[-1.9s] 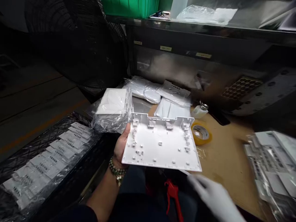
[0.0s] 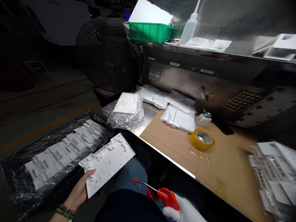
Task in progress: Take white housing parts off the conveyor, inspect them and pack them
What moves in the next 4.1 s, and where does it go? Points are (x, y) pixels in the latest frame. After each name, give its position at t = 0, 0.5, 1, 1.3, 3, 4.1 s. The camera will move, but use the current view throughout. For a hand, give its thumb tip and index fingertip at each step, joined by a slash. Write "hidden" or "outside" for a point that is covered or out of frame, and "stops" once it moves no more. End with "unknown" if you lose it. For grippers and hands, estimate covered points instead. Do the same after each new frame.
white plastic housing: (107, 163) (152, 167) (211, 162) (203, 159) (238, 165) (206, 144)
red air blow gun: (166, 197) (171, 193) (174, 189) (174, 189) (174, 189) hidden
stack of bagged white housings: (126, 110) (126, 110) (131, 108) (134, 107) (153, 105) (153, 105)
left hand: (99, 172)/(101, 167) (136, 154)/(137, 152) unknown
right hand: (162, 208)/(164, 205) (180, 181)/(170, 172) (226, 178)/(215, 169) (219, 172)/(211, 164) (264, 189)/(253, 180) (211, 165)/(208, 163)

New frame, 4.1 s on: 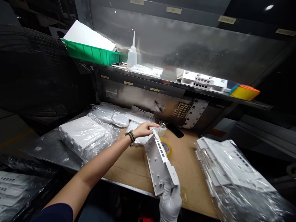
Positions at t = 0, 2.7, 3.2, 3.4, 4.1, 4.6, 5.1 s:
white plastic housing: (160, 162) hidden hidden (93, 131) stops
white plastic housing: hidden hidden hidden (226, 149) (140, 171) (150, 174) (158, 185)
clear plastic bag: (141, 134) hidden hidden (94, 133) stops

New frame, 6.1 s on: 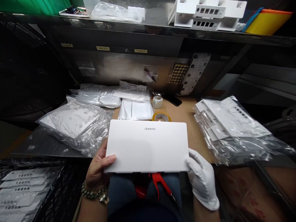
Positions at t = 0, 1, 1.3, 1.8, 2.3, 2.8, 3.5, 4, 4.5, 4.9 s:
white plastic housing: (148, 146) (153, 149) (151, 148) (115, 137) (126, 135) (128, 135) (128, 136) (134, 138) (149, 133) (139, 129)
small white wipe: (161, 121) (161, 121) (161, 121) (157, 119) (133, 137) (127, 148) (130, 145) (150, 139) (167, 134) (179, 131)
left hand: (114, 152)/(116, 135) (129, 154)/(120, 148) (128, 152)/(122, 144) (106, 149)/(103, 149) (123, 148)/(122, 145) (126, 150)/(127, 146) (127, 149)/(130, 147) (120, 147)/(116, 148) (103, 129)/(126, 120) (117, 127)/(130, 120)
right hand: (185, 155)/(181, 149) (175, 154)/(176, 150) (173, 152)/(173, 148) (158, 121)/(158, 121) (136, 141)/(134, 135) (135, 144)/(133, 143) (135, 142)/(133, 144) (182, 119)/(179, 120) unknown

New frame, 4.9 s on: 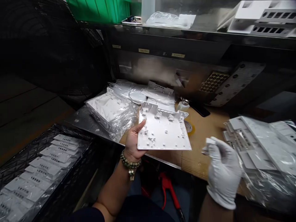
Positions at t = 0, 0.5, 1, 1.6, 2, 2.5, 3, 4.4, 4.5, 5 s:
white plastic housing: (164, 128) (156, 128) (150, 125) (147, 129) (146, 140) (155, 146) (154, 146) (146, 137) stops
small white wipe: (210, 142) (148, 153) (198, 138) (190, 140) (210, 126) (196, 125) (163, 120) (184, 130) (185, 129) (184, 127)
left hand: (145, 122)/(157, 118) (146, 122)/(150, 114) (126, 119)/(137, 112) (121, 121)/(129, 112) (120, 130)/(126, 123) (133, 139)/(140, 127) (154, 142)/(146, 123) (111, 126)/(131, 118) (109, 125)/(130, 118) (108, 126)/(128, 118)
right hand: (207, 144)/(210, 139) (151, 154)/(147, 152) (195, 144)/(197, 140) (186, 145)/(184, 142) (203, 132)/(204, 129) (196, 130)/(196, 127) (166, 126)/(166, 121) (188, 126)/(188, 127) (189, 126)/(188, 126) (204, 130)/(203, 122)

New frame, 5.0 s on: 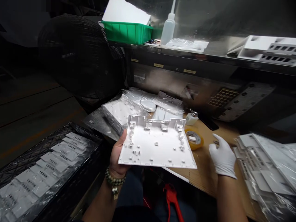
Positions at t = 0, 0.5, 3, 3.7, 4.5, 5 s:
white plastic housing: (157, 143) (148, 142) hidden (218, 161) (202, 146) (191, 139)
left hand: (126, 129)/(143, 124) (120, 132)/(135, 125) unknown
right hand: (213, 144)/(213, 135) (178, 200)/(176, 197) (172, 193)/(172, 181) (251, 178)/(237, 169) (219, 163)/(211, 159) (203, 153)/(197, 153)

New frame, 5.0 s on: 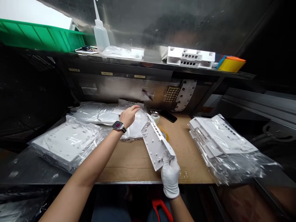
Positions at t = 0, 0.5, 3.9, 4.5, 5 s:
white plastic housing: hidden hidden (197, 148) (144, 171) (150, 168)
left hand: (134, 115)/(142, 108) (144, 121)/(152, 115) (145, 139)/(162, 139) (112, 153)/(126, 150) (115, 156)/(129, 151)
right hand: (167, 153)/(165, 152) (165, 162)/(169, 152) (247, 167)/(251, 155) (176, 171)/(176, 162) (184, 161)/(177, 156)

